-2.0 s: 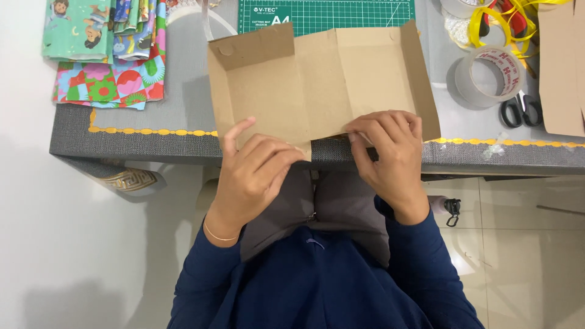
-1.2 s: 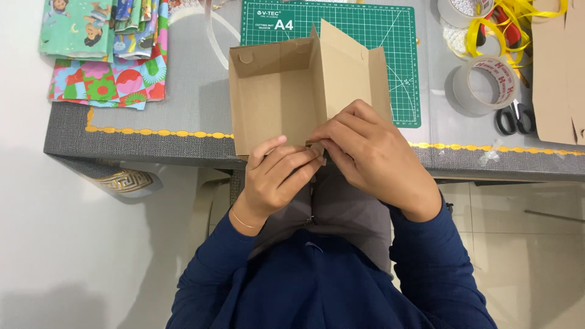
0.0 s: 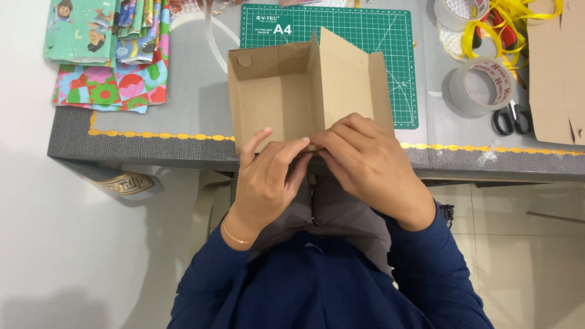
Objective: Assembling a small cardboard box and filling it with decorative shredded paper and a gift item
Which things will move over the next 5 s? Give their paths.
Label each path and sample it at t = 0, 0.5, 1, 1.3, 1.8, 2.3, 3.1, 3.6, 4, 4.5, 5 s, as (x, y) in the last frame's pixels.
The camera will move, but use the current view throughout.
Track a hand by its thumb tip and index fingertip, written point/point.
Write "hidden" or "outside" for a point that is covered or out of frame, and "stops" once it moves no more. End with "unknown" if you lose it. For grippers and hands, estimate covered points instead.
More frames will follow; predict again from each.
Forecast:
brown cardboard box: (311, 94) (319, 81) (330, 84) (328, 87) (327, 82) (323, 84) (336, 87) (336, 86) (336, 86) (337, 86) (341, 90)
left hand: (305, 148)/(305, 142) (262, 153)/(263, 129) (265, 151)/(263, 117) (250, 136)/(267, 126) (271, 112)/(292, 121) (294, 121)/(288, 123) (332, 137)/(331, 138) (331, 134)/(330, 139) (330, 137)/(334, 137) (325, 153)/(330, 138) (296, 159)/(304, 141)
right hand: (321, 146)/(313, 140) (380, 95)/(356, 93) (336, 150)/(326, 146) (404, 140)/(381, 125) (343, 139)/(337, 132) (367, 145)/(362, 148) (335, 157)/(338, 168) (343, 142)/(344, 165) (342, 139)/(342, 161) (344, 148)/(346, 141) (350, 136)/(348, 139)

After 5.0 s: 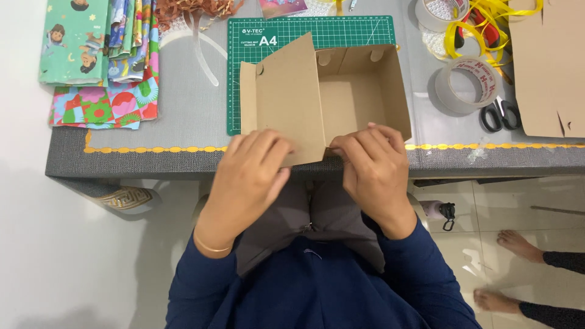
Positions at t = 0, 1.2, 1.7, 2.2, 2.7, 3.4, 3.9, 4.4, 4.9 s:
brown cardboard box: (324, 98) (335, 103) (338, 109) (340, 112) (338, 112) (337, 109) (336, 115) (333, 106) (346, 107)
left hand: (285, 166)/(291, 149) (277, 177)/(278, 176) (285, 191)/(278, 194) (289, 188)/(295, 188) (289, 174)/(297, 181) (296, 182)/(300, 187) (249, 142)/(259, 145) (326, 191)/(322, 184) (343, 187)/(345, 187)
right hand: (336, 141)/(335, 145) (320, 156)/(327, 149) (310, 179)/(305, 187) (310, 183)/(306, 192) (313, 181)/(307, 190) (310, 187)/(309, 194) (333, 200)/(324, 208) (449, 151)/(448, 130) (366, 191)/(371, 194)

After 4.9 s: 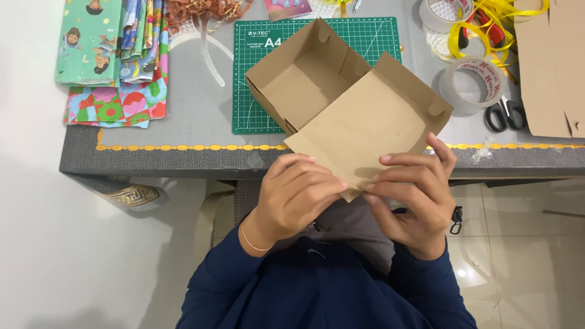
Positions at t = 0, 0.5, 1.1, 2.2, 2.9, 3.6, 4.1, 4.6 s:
brown cardboard box: (346, 105) (344, 106) (345, 105) (334, 90) (312, 73) (307, 73) stops
left hand: (342, 184)/(344, 184) (346, 190)/(348, 196) (352, 185)/(349, 198) (318, 161)/(298, 111) (276, 122)/(232, 70) (218, 10)/outside outside outside
right hand: (365, 188)/(370, 191) (358, 181)/(364, 180) (360, 181)/(362, 182) (413, 141)/(401, 151) (360, 101)/(364, 66) outside outside outside

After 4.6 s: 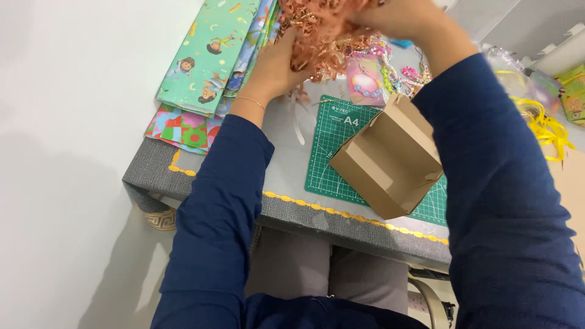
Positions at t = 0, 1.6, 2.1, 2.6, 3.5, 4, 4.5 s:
clump of brown shredded paper: (334, 27) hidden (387, 162) stops
clump of brown shredded paper: hidden hidden hidden hidden (324, 58) (370, 61) (431, 66)
left hand: (314, 72)/(304, 39) (294, 74)/(307, 54) (295, 69)/(318, 45) (301, 62)/(315, 37) (340, 82)/(327, 40) (307, 61)/(325, 42) (291, 74)/(302, 71)

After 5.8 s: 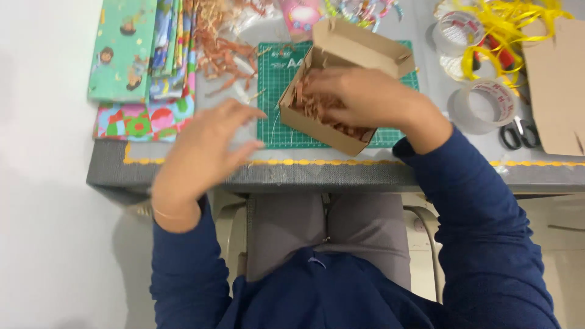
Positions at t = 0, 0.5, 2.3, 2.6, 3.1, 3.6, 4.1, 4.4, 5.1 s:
clump of brown shredded paper: (320, 93) (340, 100) (340, 100) (340, 100) (326, 105) (341, 100) stops
pink packet with beaded charm: (301, 14) (301, 14) (301, 14) (301, 14) (301, 14) (301, 14) (301, 14) (301, 14) (306, 1)
left hand: (262, 144)/(263, 119) (282, 183)/(279, 164) (344, 114)/(366, 95) (335, 51)/(324, 42) (315, 40)/(307, 24) (282, 6)/(293, 10) (284, 1)/outside (283, 2)/outside (289, 3)/outside
right hand: (331, 112)/(302, 91) (345, 159)/(351, 133) (463, 121)/(461, 122) (421, 66)/(418, 62) (344, 93)/(324, 95) outside outside/(398, 7) outside/(402, 6) outside/(404, 8)

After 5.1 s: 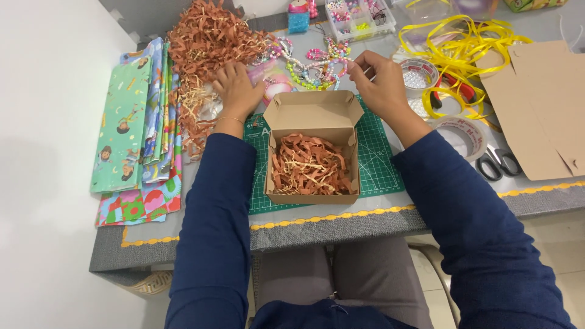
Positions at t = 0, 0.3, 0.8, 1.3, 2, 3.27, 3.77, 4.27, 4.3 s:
pink packet with beaded charm: (272, 80) (270, 71) (246, 58) (308, 92) (309, 101) (321, 148) (327, 150) (310, 155) (310, 154)
left hand: (260, 82)/(246, 72) (249, 65)/(249, 61) (205, 64)/(197, 63) (268, 95)/(259, 80) (266, 89)/(266, 81) (274, 135)/(256, 142) (277, 140)/(270, 140) (286, 186)/(284, 186) (285, 186)/(284, 186)
right hand: (349, 64)/(352, 76) (349, 64)/(355, 77) (347, 63)/(350, 72) (329, 83)/(320, 73) (326, 87)/(316, 78) unknown

